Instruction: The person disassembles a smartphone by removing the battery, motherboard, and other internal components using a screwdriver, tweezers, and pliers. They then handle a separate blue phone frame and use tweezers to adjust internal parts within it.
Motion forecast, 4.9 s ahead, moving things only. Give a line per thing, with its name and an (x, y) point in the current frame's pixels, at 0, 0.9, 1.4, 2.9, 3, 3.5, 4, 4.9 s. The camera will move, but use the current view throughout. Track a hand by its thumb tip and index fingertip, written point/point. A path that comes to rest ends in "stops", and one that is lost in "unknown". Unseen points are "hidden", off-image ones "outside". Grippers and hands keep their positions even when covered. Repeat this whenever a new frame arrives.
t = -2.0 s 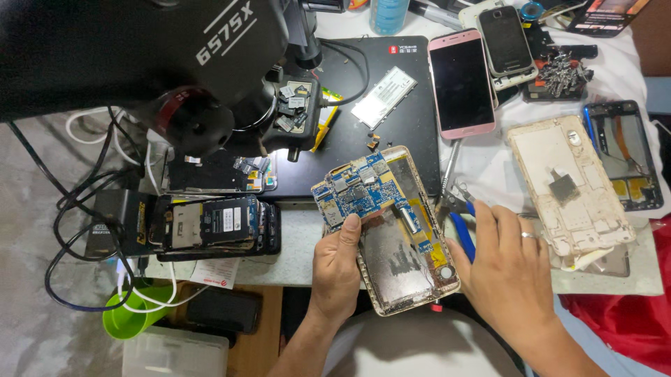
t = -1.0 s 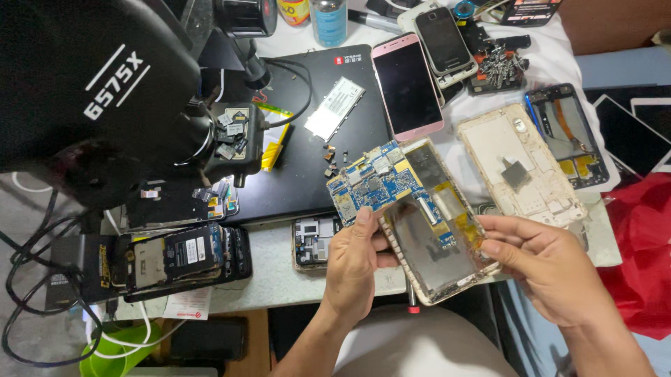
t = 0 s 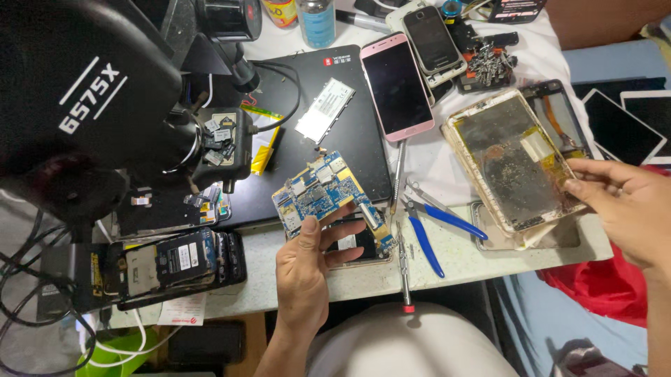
blue L-shaped motherboard: (323, 194) (305, 205) (331, 225) (352, 121) (339, 105) (310, 92) stops
left hand: (308, 219)/(342, 207) (299, 236)/(332, 239) (328, 256)/(356, 262) (314, 319)/(312, 343) (316, 323)/(306, 353) (318, 291)/(312, 273) (318, 276)/(310, 258) (347, 321)/(355, 294)
right hand: (573, 185)/(568, 164) (411, 310)/(403, 284) (439, 299)/(417, 272) (397, 160)/(394, 160) (376, 139)/(376, 141) (341, 121)/(344, 120) (330, 119)/(343, 119) (446, 264)/(441, 256)

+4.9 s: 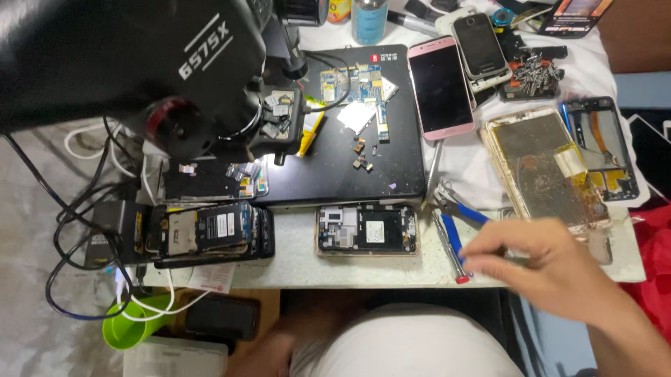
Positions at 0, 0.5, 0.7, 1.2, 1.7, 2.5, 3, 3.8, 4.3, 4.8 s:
blue phone frame with orange ribbon cable: (600, 148) (600, 148) (600, 148) (600, 148) (600, 148) (600, 148) (600, 148) (586, 147) (600, 140) (515, 165)
left hand: (361, 313)/(370, 289) (336, 283)/(331, 269) (348, 298)/(348, 282) (348, 314)/(351, 300) (355, 316)/(349, 295) (344, 331)/(342, 283) (342, 251)/(342, 240) (332, 243)/(327, 242) (329, 240)/(326, 239) (367, 237)/(357, 213)
right hand: (474, 263)/(469, 256) (446, 321)/(424, 316) (433, 290)/(425, 277) (422, 297)/(418, 280) (476, 340)/(478, 325) (549, 376)/(534, 346) outside (597, 154)/(610, 154) (629, 142)/(631, 138) (535, 154)/(528, 143)

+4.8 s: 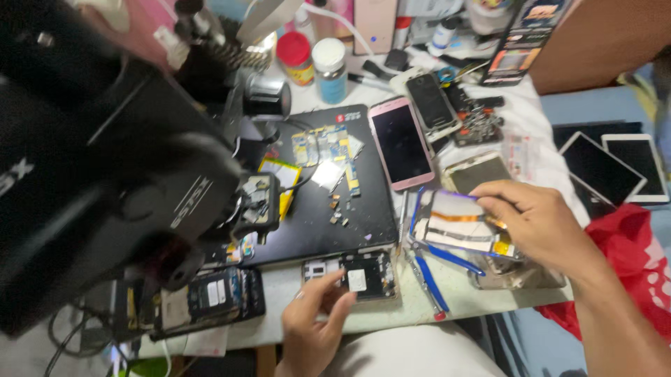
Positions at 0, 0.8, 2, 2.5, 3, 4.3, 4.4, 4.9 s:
blue phone frame with orange ribbon cable: (467, 223) (400, 237) (401, 250) (402, 252) (400, 257) (424, 256) stops
left hand: (349, 295)/(338, 274) (361, 275)/(363, 252) (347, 261)/(344, 261) (344, 264)/(345, 268) (338, 270)/(345, 272) (332, 259)/(335, 246) (335, 260)/(336, 247) (332, 251)/(333, 253)
right hand: (486, 203)/(479, 193) (441, 238)/(435, 219) (429, 245)/(418, 228) (429, 248)/(418, 226) (434, 252)/(425, 234) (459, 250)/(449, 231) stops

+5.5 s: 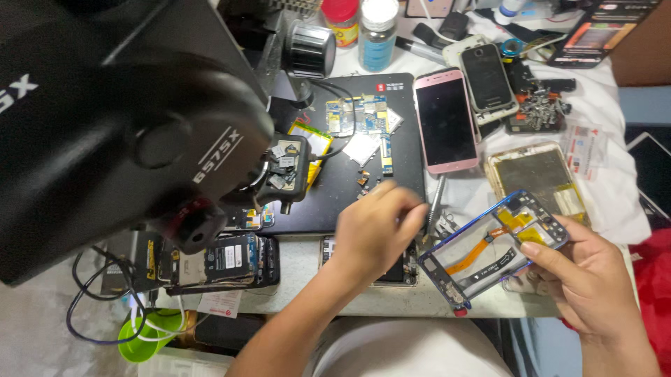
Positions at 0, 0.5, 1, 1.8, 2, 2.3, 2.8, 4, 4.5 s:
blue phone frame with orange ribbon cable: (493, 249) (488, 266) (438, 263) (418, 256) stops
left hand: (421, 209)/(412, 212) (540, 108)/(545, 91) (414, 254)/(425, 233) (406, 266)/(407, 229) (414, 271)/(411, 229) (422, 274)/(417, 229) (399, 258)/(395, 238) (396, 257)/(393, 239) (393, 257)/(391, 236)
right hand: (531, 248)/(525, 220) (522, 263)/(518, 234) (467, 241)/(463, 207) (438, 227)/(438, 196) (437, 229)/(435, 199) (437, 230)/(435, 200) (455, 231)/(469, 200) (451, 231)/(464, 201) (449, 235)/(462, 204)

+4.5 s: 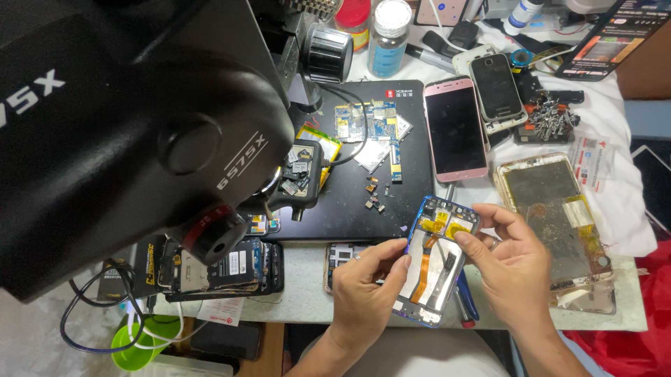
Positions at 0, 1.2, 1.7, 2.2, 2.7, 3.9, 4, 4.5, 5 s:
blue phone frame with orange ribbon cable: (434, 261) (431, 267) (430, 270) (424, 266) (380, 247) (390, 251) (393, 250) (403, 255) (403, 254)
metal tweezers: hidden hidden hidden hidden (472, 238) (467, 228) (470, 220) (444, 232) (436, 233)
left hand: (406, 261)/(405, 239) (405, 265)/(407, 232) (402, 267)/(404, 234) (397, 261)/(400, 230) (359, 246)/(353, 218) (371, 246)/(370, 225) (372, 246)/(372, 225) (382, 245)/(385, 228) (384, 243)/(384, 227)
right hand: (462, 239)/(475, 209) (459, 242)/(469, 212) (457, 246)/(466, 214) (452, 241)/(461, 210) (486, 242)/(484, 235) (466, 231)/(474, 222) (469, 225)/(476, 215) (441, 240)/(438, 219) (433, 244)/(439, 233)

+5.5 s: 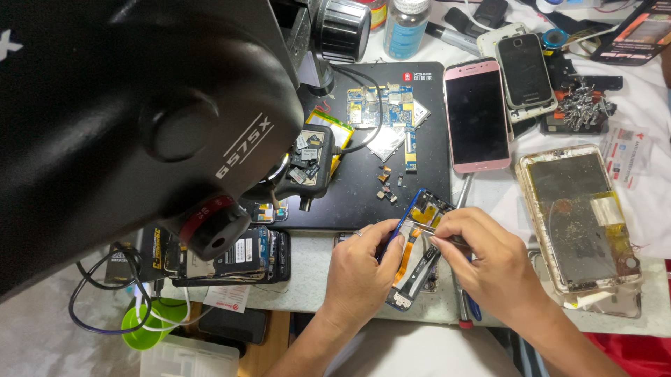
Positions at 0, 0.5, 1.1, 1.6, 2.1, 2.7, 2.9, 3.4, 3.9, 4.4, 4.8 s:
blue phone frame with orange ribbon cable: (418, 249) (417, 251) (417, 252) (415, 252) (415, 253) (417, 256) (413, 267) (402, 270) (408, 272) stops
metal tweezers: (442, 234) (441, 232) (442, 229) (444, 231) (441, 225) (482, 215) (473, 209) (465, 218) (467, 235) (473, 238) (470, 242)
left hand: (400, 238)/(400, 223) (399, 237)/(401, 224) (400, 238)/(402, 226) (398, 236)/(400, 225) (397, 237)/(399, 226) (397, 240)/(398, 229) (393, 250)/(396, 237) (389, 252)/(387, 238) (390, 250)/(393, 243) (391, 248)/(396, 239) (390, 248)/(395, 234)
right hand: (437, 241)/(443, 232) (437, 239)/(439, 230) (441, 235)/(437, 232) (439, 233)/(440, 226) (438, 233)/(430, 228) (481, 221)/(479, 211) (469, 213)/(472, 202) (459, 223)/(463, 211) (461, 240)/(467, 233) (470, 243)/(476, 232) (468, 251)/(472, 242)

